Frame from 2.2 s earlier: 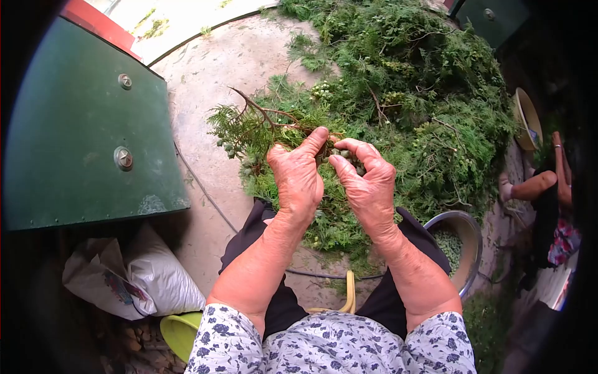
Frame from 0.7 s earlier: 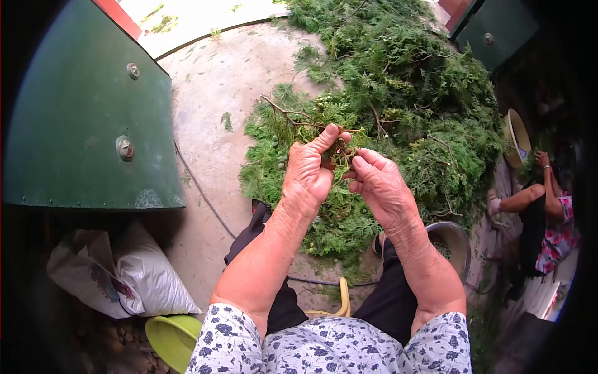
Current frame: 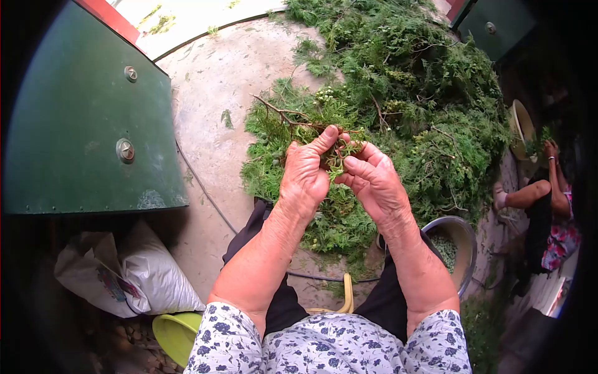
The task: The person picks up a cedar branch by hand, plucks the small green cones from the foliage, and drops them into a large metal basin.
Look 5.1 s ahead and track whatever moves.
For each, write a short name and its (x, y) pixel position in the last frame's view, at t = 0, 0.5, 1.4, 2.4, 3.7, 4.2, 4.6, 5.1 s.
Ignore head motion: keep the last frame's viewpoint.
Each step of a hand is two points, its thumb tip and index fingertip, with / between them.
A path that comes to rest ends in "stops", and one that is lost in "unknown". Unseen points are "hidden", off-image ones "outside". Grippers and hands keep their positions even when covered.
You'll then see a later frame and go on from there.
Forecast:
cedar branch: (306, 133) (302, 133) (286, 133) (288, 132) (311, 137) (357, 130) (375, 140) (345, 133)
left hand: (330, 126)/(333, 129) (323, 126)/(328, 129) (306, 119)/(313, 121) (304, 117)/(313, 119) (331, 131)/(336, 130) (349, 138)/(357, 146) (348, 153)/(341, 107) (354, 158)/(355, 153)
right hand: (349, 157)/(345, 142) (339, 156)/(336, 144) (342, 162)/(339, 152) (336, 170)/(335, 163) (358, 155)/(353, 152) (386, 131)/(379, 136) (406, 133)/(399, 139) (426, 114)/(412, 110)

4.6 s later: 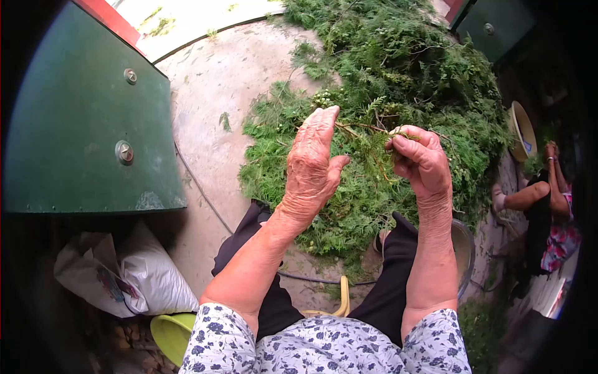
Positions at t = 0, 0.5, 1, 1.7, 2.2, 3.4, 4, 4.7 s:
cedar branch: (366, 142) (337, 136) (334, 132) (322, 139) (329, 141) (322, 132) stops
left hand: (340, 156)/(332, 110) (346, 161)/(347, 156) (347, 155)/(346, 146) (346, 163)/(340, 153) (350, 164)/(346, 155) (312, 128)/(324, 135) (347, 153)/(342, 138) (344, 144)/(337, 152)
right hand: (398, 135)/(391, 142) (418, 116)/(405, 112) (379, 128)/(372, 134) (397, 114)/(382, 123) (375, 124)/(375, 135) (382, 122)/(379, 124) (383, 123)/(382, 130) (385, 124)/(370, 129)

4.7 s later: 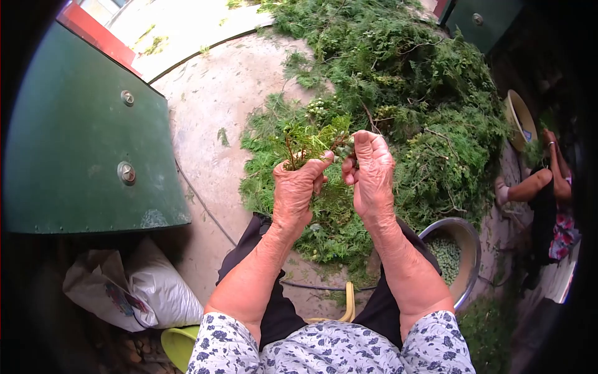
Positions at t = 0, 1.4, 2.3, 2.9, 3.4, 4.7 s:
cedar branch: (308, 148) (327, 158) (321, 158) (323, 159) (321, 156) (313, 192)
cluster of small green cones: (349, 150) (357, 168) (357, 161) (354, 166) (355, 167) (352, 199)
left hand: (328, 157)/(322, 165) (341, 169)/(341, 172) (338, 164)/(335, 177) (344, 172)/(340, 170) (337, 166)/(334, 175) (328, 209)/(330, 201)
right hand: (367, 133)/(354, 139) (379, 128)/(364, 149) (380, 125)/(357, 142) (367, 127)/(355, 147) (373, 133)/(358, 147) (338, 206)/(338, 205)

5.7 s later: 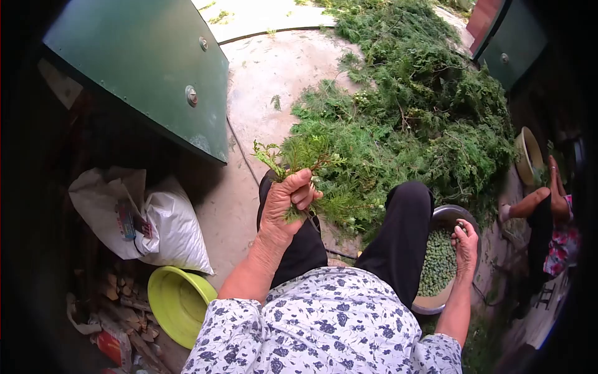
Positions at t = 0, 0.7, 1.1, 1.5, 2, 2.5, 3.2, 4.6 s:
cedar branch: (304, 166) (330, 183) (353, 190) (354, 197) (358, 199) (362, 201) (354, 194) (334, 184)
left hand: (305, 170)/(296, 187) (335, 188)/(327, 204) (357, 195)/(348, 206) (357, 202)/(351, 208) (358, 202)/(354, 208) (367, 207)/(362, 209) (361, 196)/(357, 197) (318, 167)/(319, 195)
right hand: (458, 226)/(458, 220) (453, 268)/(454, 266) (448, 202)/(446, 191) (384, 205)/(387, 194) (390, 196)/(384, 188) (391, 193)/(384, 194) (395, 192)/(389, 190) (470, 247)/(475, 243)

